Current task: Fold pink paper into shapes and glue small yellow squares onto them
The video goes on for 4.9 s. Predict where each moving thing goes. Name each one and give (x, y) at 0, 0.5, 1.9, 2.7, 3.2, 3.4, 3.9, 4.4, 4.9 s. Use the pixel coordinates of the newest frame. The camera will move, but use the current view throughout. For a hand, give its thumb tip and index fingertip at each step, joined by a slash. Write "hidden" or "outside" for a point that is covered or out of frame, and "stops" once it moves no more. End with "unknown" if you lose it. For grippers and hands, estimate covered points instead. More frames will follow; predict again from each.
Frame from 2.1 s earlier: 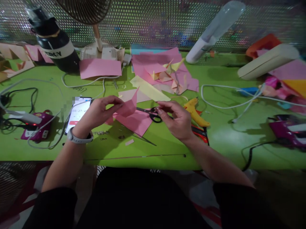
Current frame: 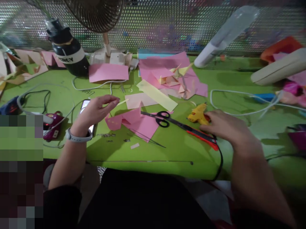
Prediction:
folded pink paper piece: (125, 118) (129, 120) (128, 122) (128, 122) (128, 122) (128, 122) (131, 120) (133, 120) (130, 112)
yellow hot glue gun: (200, 116) (218, 113) hidden (152, 124) (151, 123) (151, 124) (191, 112) (194, 112) (193, 91)
left hand: (119, 102)/(120, 100) (128, 116)/(130, 117) (129, 116)/(135, 117) (130, 117)/(134, 116) (131, 117)/(135, 116) (130, 117)/(135, 117) (128, 116)/(133, 116) (129, 114)/(132, 113) (125, 109)/(129, 107)
right hand: (201, 124)/(205, 124) (209, 124)/(207, 114) unknown

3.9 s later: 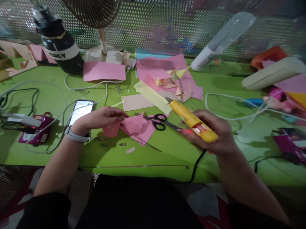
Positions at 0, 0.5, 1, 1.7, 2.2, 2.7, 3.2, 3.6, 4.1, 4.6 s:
folded pink paper piece: (127, 124) (129, 123) (126, 116) (126, 114) (128, 110) (131, 108) (130, 109) (130, 109) (130, 109) (130, 115)
yellow hot glue gun: (192, 121) (192, 117) (192, 97) stops
long metal tweezers: (146, 144) (146, 144) (146, 144) (170, 132) (164, 103) (163, 100) (161, 101) (161, 100) (161, 101) (144, 111)
left hand: (125, 120)/(129, 119) (125, 118)/(129, 116) (122, 112)/(125, 109) (121, 112)/(124, 109) (123, 108)/(126, 107) (124, 106)/(126, 105) (124, 107)/(126, 106) (123, 107)/(125, 106) (125, 108)/(127, 107) (128, 110)/(131, 107)
right hand: (178, 131)/(186, 124) (192, 122)/(194, 116) (155, 142)/(152, 136) (163, 127)/(162, 127) (163, 104)/(162, 103) (166, 105)/(163, 102) (164, 105)/(161, 106) (164, 105)/(161, 106) (166, 105)/(161, 106) (157, 118)/(146, 115)

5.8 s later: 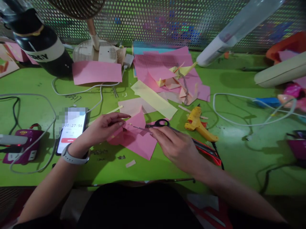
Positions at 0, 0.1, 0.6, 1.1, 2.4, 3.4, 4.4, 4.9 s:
folded pink paper piece: (130, 127) (130, 127) (131, 127) (131, 127) (132, 128) (133, 128) (134, 130) (135, 132)
long metal tweezers: (145, 130) (145, 129) (144, 130) (145, 129) (146, 131) (146, 131) (162, 131) (175, 125)
left hand: (126, 123)/(131, 118) (126, 124)/(131, 118) (128, 125)/(132, 119) (127, 124)/(132, 119) (128, 125)/(133, 118) (129, 127)/(133, 117) (130, 128)/(134, 118) (132, 131)/(136, 119)
right hand: (159, 135)/(149, 129) (158, 135)/(149, 129) (156, 134)/(148, 129) (155, 136)/(146, 130) (152, 134)/(146, 132) (151, 136)/(145, 132) (162, 133)/(158, 130) (170, 129)/(172, 125)

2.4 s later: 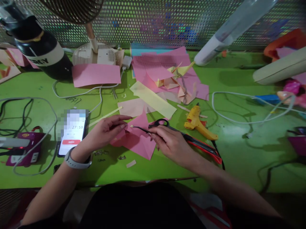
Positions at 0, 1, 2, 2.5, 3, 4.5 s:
folded pink paper piece: (132, 128) (133, 128) (134, 130) (135, 132) (135, 136) (133, 140)
long metal tweezers: (146, 131) (146, 131) (161, 130) (173, 125) (172, 126) (210, 121)
left hand: (127, 126)/(132, 118) (129, 127)/(133, 118) (130, 129)/(133, 118) (131, 132)/(136, 120) (134, 135)/(140, 123) (131, 137)/(132, 120)
right hand: (151, 134)/(145, 132) (151, 136)/(145, 133) (161, 133)/(157, 129) (168, 128)/(170, 124) (164, 131)/(165, 126) (195, 126)/(197, 119)

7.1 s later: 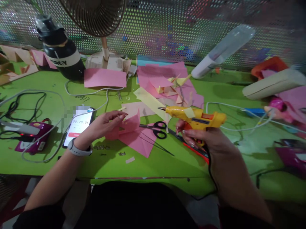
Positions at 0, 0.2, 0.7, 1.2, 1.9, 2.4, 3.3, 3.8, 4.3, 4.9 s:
folded pink paper piece: (127, 124) (130, 122) (135, 126) (130, 136) (130, 132) (129, 136) (129, 137) (129, 137) (131, 130) (132, 125)
yellow hot glue gun: (194, 117) (212, 117) (185, 128) (160, 131) (163, 137) (158, 141) (155, 141) (157, 143) (178, 131) (193, 123)
left hand: (127, 117)/(128, 116) (129, 120)/(126, 114) (129, 129)/(132, 113) (130, 134)/(130, 130) (130, 126)/(126, 133) (129, 131)/(126, 136) (130, 132)/(126, 136) (130, 131)/(125, 135) (129, 130)/(125, 132) (128, 127)/(126, 129)
right hand: (179, 131)/(178, 127) (190, 130)/(188, 126) (169, 138)/(166, 134) (152, 144)/(151, 141) (154, 148)/(151, 145) (154, 152)/(155, 152) stops

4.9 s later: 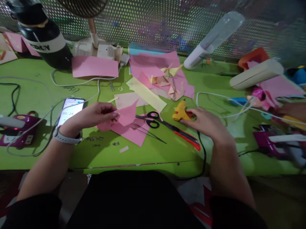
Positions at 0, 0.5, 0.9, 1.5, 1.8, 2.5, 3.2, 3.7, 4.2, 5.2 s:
long metal tweezers: (149, 134) (144, 130) (148, 121) (154, 121) (159, 114) (157, 84) (156, 85) (156, 87) (163, 84) (143, 117)
small yellow paper square: hidden hidden hidden hidden hidden hidden hidden hidden (140, 86) (121, 116)
right hand: (181, 119)/(185, 115) (152, 137)/(155, 138) (156, 128)/(151, 122) (151, 126)/(148, 124) (150, 120)/(147, 117) (148, 82)/(148, 86) (147, 83)/(146, 87) (145, 86)/(145, 88) (151, 86)/(150, 87) (134, 124)/(129, 119)

